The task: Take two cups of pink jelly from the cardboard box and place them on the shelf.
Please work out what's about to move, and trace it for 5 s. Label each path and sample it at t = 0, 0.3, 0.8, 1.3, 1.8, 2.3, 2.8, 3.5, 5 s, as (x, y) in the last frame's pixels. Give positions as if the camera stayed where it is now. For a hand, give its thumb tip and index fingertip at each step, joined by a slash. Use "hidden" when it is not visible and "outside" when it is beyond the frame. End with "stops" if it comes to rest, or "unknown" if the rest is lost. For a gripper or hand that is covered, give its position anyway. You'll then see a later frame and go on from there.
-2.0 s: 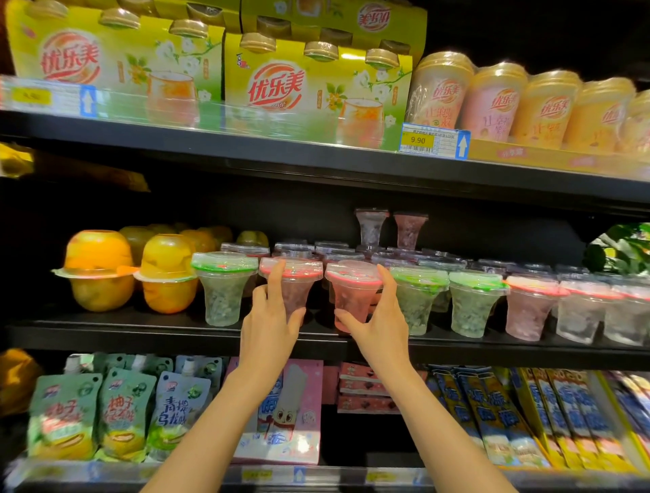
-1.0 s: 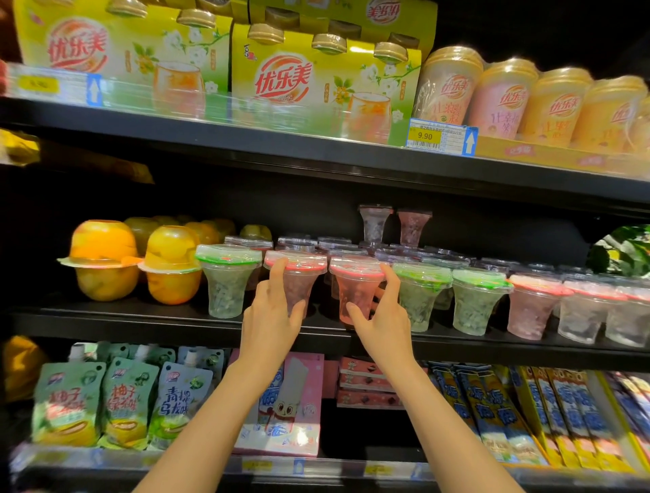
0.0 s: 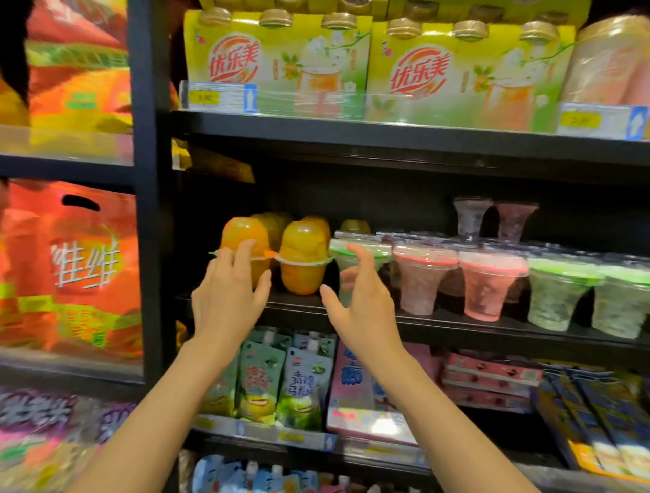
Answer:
orange jelly capsule with orange rim: (245, 251) (245, 251) (244, 247) (231, 251) (222, 255) (223, 255) (225, 253) (228, 251) (237, 265)
yellow-orange jelly capsule with white rim: (303, 257) (303, 257) (298, 251) (293, 256) (290, 260) (288, 260) (288, 259) (286, 256) (311, 270)
left hand: (266, 272)/(249, 245) (250, 272)/(219, 230) (263, 263)/(217, 223) (255, 268)/(209, 225) (235, 261)/(205, 227) (240, 260)/(208, 231) (249, 262)/(211, 232) (249, 267)/(213, 230) (473, 371)/(451, 333)
right hand: (320, 285)/(343, 242) (287, 278)/(325, 230) (282, 268)/(333, 227) (277, 275)/(328, 229) (279, 267)/(326, 231) (280, 268)/(322, 233) (279, 277)/(324, 233) (283, 275)/(327, 230) (608, 399)/(608, 358)

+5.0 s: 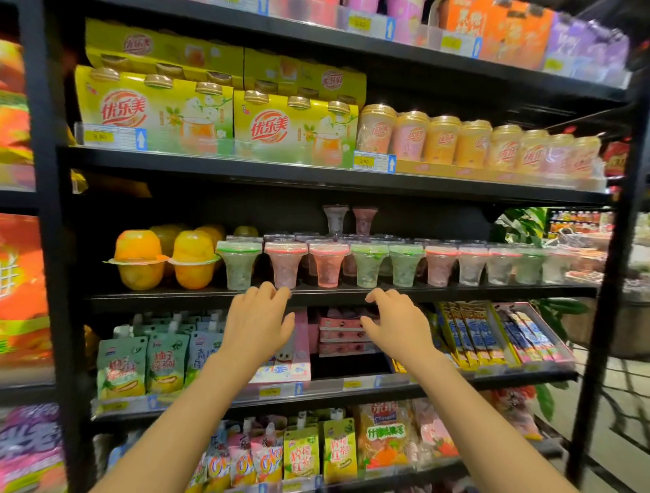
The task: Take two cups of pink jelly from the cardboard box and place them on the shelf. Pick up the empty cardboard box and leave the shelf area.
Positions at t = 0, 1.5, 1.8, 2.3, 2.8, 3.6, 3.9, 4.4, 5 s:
left hand: (294, 307)/(287, 290) outside outside outside outside outside outside outside unknown
right hand: (360, 310)/(365, 291) outside outside outside outside outside outside outside outside

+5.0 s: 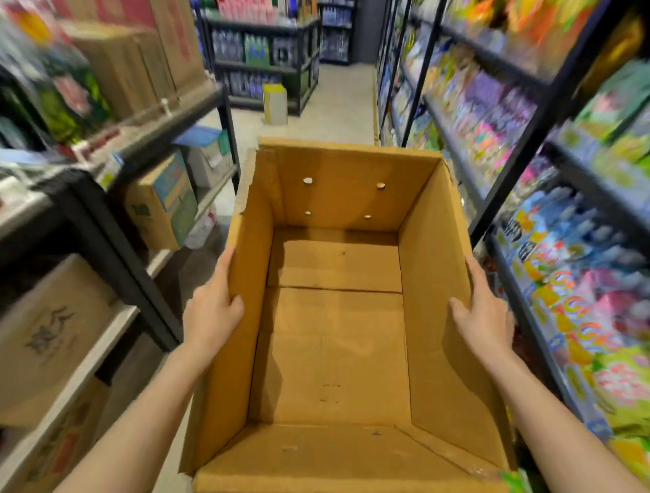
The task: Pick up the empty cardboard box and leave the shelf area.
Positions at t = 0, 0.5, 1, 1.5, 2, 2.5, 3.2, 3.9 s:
empty open cardboard box: (343, 320) (321, 214) (282, 141) (291, 99) (314, 59) (308, 52) (293, 33) (241, 26)
left hand: (238, 290)/(226, 239) (178, 152)/(152, 75) (149, 65)/outside (192, 37)/outside (241, 17)/outside (254, 17)/outside (255, 10)/outside (209, 3)/outside
right hand: (452, 298)/(472, 254) (465, 162)/(495, 97) (409, 87)/(435, 13) (391, 49)/outside (389, 20)/outside (363, 20)/outside (331, 9)/outside (267, 0)/outside

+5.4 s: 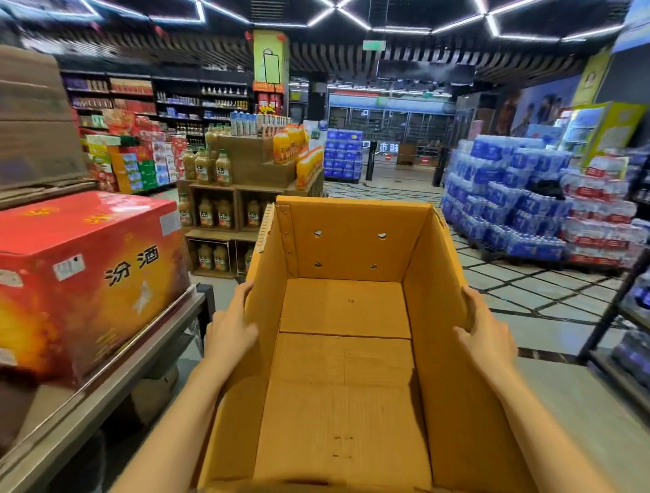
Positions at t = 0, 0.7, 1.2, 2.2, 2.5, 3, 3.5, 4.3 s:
empty open cardboard box: (347, 356) (320, 253) (280, 229) (200, 241) (181, 265) (171, 310) (172, 335) (173, 339)
left hand: (252, 320)/(252, 278) (264, 241)/(259, 219) (236, 229)/(229, 211) (169, 253)/(153, 243) (152, 282)/(134, 274) (146, 333)/(127, 327) (151, 362)/(132, 357) (157, 365)/(139, 364)
right hand: (454, 325)/(467, 286) (367, 231)/(370, 210) (314, 211)/(314, 195) (215, 222)/(208, 212) (196, 246)/(186, 236) (186, 289)/(178, 281) (188, 313)/(179, 306) (193, 319)/(183, 313)

